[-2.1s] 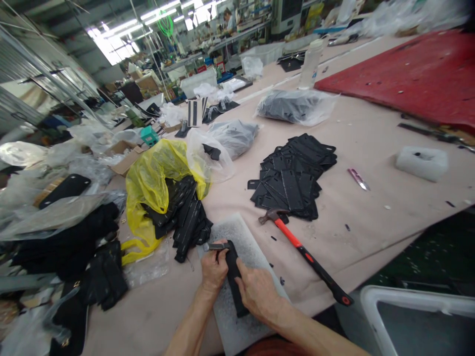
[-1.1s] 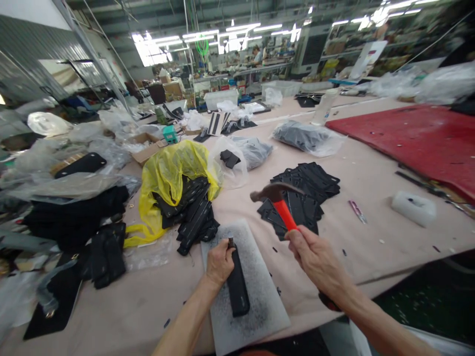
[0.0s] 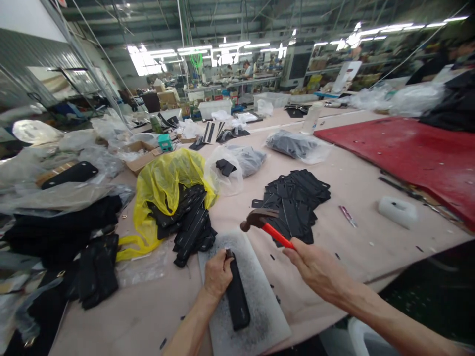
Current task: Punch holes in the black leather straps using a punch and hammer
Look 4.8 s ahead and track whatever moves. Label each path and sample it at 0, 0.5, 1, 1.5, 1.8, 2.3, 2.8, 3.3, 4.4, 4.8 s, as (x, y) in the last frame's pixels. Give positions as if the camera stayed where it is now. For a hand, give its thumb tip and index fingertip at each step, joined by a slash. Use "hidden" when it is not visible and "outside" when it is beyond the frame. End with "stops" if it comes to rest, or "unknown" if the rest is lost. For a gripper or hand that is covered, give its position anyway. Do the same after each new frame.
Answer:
claw hammer with red and black handle: (291, 247) (295, 273) (295, 273) (295, 273) (295, 273) (295, 273) (295, 273) (296, 278) (332, 218) (304, 263)
metal hole punch: (228, 254) (225, 254) (210, 245) (206, 253) (212, 257) (215, 257) (220, 257) (224, 256) stops
black leather strap: (236, 292) (236, 292) (235, 284) (224, 244) stops
left hand: (229, 259)/(232, 257) (229, 258)/(233, 254) (220, 249)/(222, 247) (218, 258)/(220, 255) (221, 261)/(225, 257) (223, 261)/(226, 257) (225, 262)/(230, 257) (226, 264)/(230, 259) stops
right hand: (285, 252)/(293, 264) (251, 308)/(243, 272) (241, 320)/(234, 282) (225, 272)/(224, 247) (237, 269)/(228, 250) (236, 268)/(228, 249) (236, 269)/(228, 249) (288, 272)/(289, 273) (283, 252)/(282, 263) (290, 258)/(298, 274)

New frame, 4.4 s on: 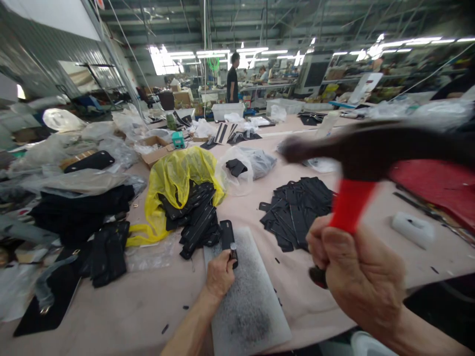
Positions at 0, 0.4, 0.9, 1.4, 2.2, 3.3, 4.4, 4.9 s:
claw hammer with red and black handle: (346, 222) (310, 268) (307, 286) stops
metal hole punch: (232, 250) (232, 252) (227, 255) (206, 249) (217, 260) (216, 258) (214, 255) (213, 255)
black leather strap: (229, 242) (229, 242) (229, 242) (229, 246) (297, 210) (294, 217) stops
black leather strap: hidden hidden hidden hidden hidden (217, 225) (242, 286) (237, 279)
left hand: (231, 262)/(235, 260) (230, 261)/(235, 258) (230, 261)/(235, 255) (218, 255)/(219, 251) (218, 263)/(224, 258) stops
right hand: (295, 250)/(292, 261) (297, 261)/(304, 278) (245, 266)/(239, 250) (244, 259)/(239, 246) (286, 194)/(289, 190) (224, 209)/(226, 205) (256, 314)/(251, 291) (237, 301)/(232, 272)

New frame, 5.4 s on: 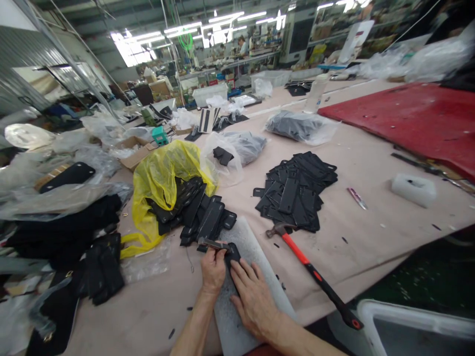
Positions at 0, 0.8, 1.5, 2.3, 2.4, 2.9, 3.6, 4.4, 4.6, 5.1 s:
claw hammer with red and black handle: (310, 269) (310, 269) (303, 267) (275, 244) (283, 218) (303, 233) (305, 253) stops
metal hole punch: (213, 244) (222, 242) (228, 245) (231, 247) (228, 245) (228, 244) (209, 233) (211, 243) stops
black leather strap: (235, 269) (239, 267) (242, 284) (242, 284) (242, 284) (242, 284) (241, 278) (245, 284) stops
right hand: (238, 296)/(228, 269) (239, 295)/(232, 269) (293, 261)/(299, 274) (269, 242)/(281, 251) (276, 230)/(284, 240) (294, 232)/(301, 246) (248, 297)/(238, 261) (238, 256)/(234, 256) (237, 254)/(232, 254) (243, 253)/(241, 258)

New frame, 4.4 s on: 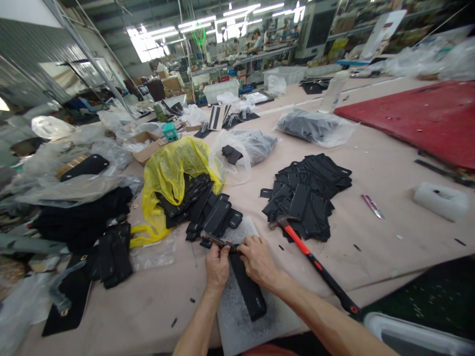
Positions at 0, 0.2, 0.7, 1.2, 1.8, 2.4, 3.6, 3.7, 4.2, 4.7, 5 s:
claw hammer with red and black handle: (312, 260) (312, 260) (312, 260) (311, 258) (315, 262) (313, 259) (313, 259) (313, 259) (311, 265) (335, 248) (317, 246)
metal hole punch: (216, 240) (217, 242) (218, 240) (218, 240) (218, 240) (213, 240) (226, 254) (230, 254) (229, 252) (233, 249) (233, 248)
black leather strap: (247, 284) (247, 284) (247, 283) (247, 282) (247, 282) (234, 251) (231, 241) stops
left hand: (226, 245)/(228, 242) (226, 246)/(229, 243) (226, 246)/(228, 244) (227, 246)/(229, 243) (228, 245)/(229, 242) (226, 245)/(227, 241) (233, 258)/(237, 252) (234, 258)/(238, 252) (235, 259)/(238, 254) (234, 260)/(236, 262) (234, 260)/(236, 262)
right hand: (242, 256)/(238, 255) (241, 253)/(236, 253) (247, 253)/(245, 257) (326, 298)/(327, 305) (335, 319)/(319, 316) (236, 275)/(235, 245) (242, 265)/(236, 241) (242, 264)/(237, 242) (305, 264)/(307, 265) (314, 258)/(308, 263) (300, 271)/(304, 283)

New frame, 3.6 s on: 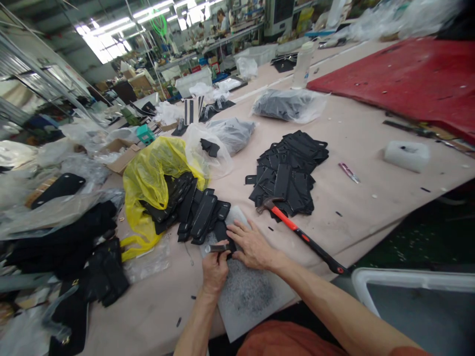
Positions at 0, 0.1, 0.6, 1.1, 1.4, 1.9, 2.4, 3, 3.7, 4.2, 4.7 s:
claw hammer with red and black handle: (300, 234) (300, 234) (299, 241) (304, 223) (288, 225) (270, 248) (301, 239) (305, 241) stops
metal hole punch: (217, 248) (221, 247) (221, 245) (223, 242) (223, 241) (225, 244) (223, 242) (198, 240) (191, 253) (202, 250) (201, 249)
black leather strap: (222, 234) (222, 235) (223, 237) (223, 237) (223, 237) (223, 237) (223, 237) (224, 240) (230, 229) (286, 170) (286, 165)
left hand: (225, 250)/(227, 244) (226, 250)/(228, 244) (227, 250)/(230, 245) (226, 252)/(228, 253) (226, 251)/(228, 253) (226, 252)/(228, 254) (226, 250)/(229, 248) (212, 243)/(214, 239) (202, 251)/(205, 250) (207, 251)/(211, 247) (206, 252)/(210, 246)
right hand: (235, 254)/(226, 233) (235, 254)/(226, 234) (293, 241)/(296, 241) (282, 236)/(282, 241) (270, 252)/(278, 261) (265, 258)/(280, 263) (287, 236)/(286, 233) (238, 255)/(229, 240) (238, 246)/(236, 238) (274, 187)/(280, 179) (201, 232)/(192, 229)

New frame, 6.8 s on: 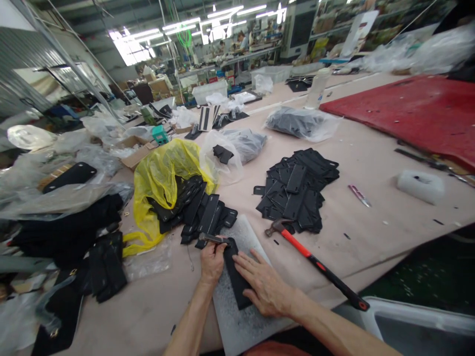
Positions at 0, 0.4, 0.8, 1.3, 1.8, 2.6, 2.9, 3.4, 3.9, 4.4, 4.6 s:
claw hammer with red and black handle: (312, 258) (312, 258) (312, 258) (305, 265) (275, 232) (292, 230) (290, 253) (294, 259) stops
metal hole punch: (215, 239) (215, 240) (227, 239) (228, 241) (228, 241) (227, 237) (226, 238) (208, 230) (211, 247) (217, 246) (219, 245)
black leather strap: (237, 274) (237, 273) (239, 275) (239, 275) (239, 275) (239, 275) (239, 275) (235, 272) (237, 262) (231, 242) (232, 239)
right hand: (248, 296)/(232, 266) (246, 295)/(234, 264) (259, 271)/(251, 252) (295, 258)/(298, 268) (265, 237)/(276, 246) (280, 234)/(289, 247) (280, 248)/(277, 244) (239, 297)/(231, 264) (243, 291)/(235, 259) (241, 261)/(235, 241) (245, 253)/(235, 238)

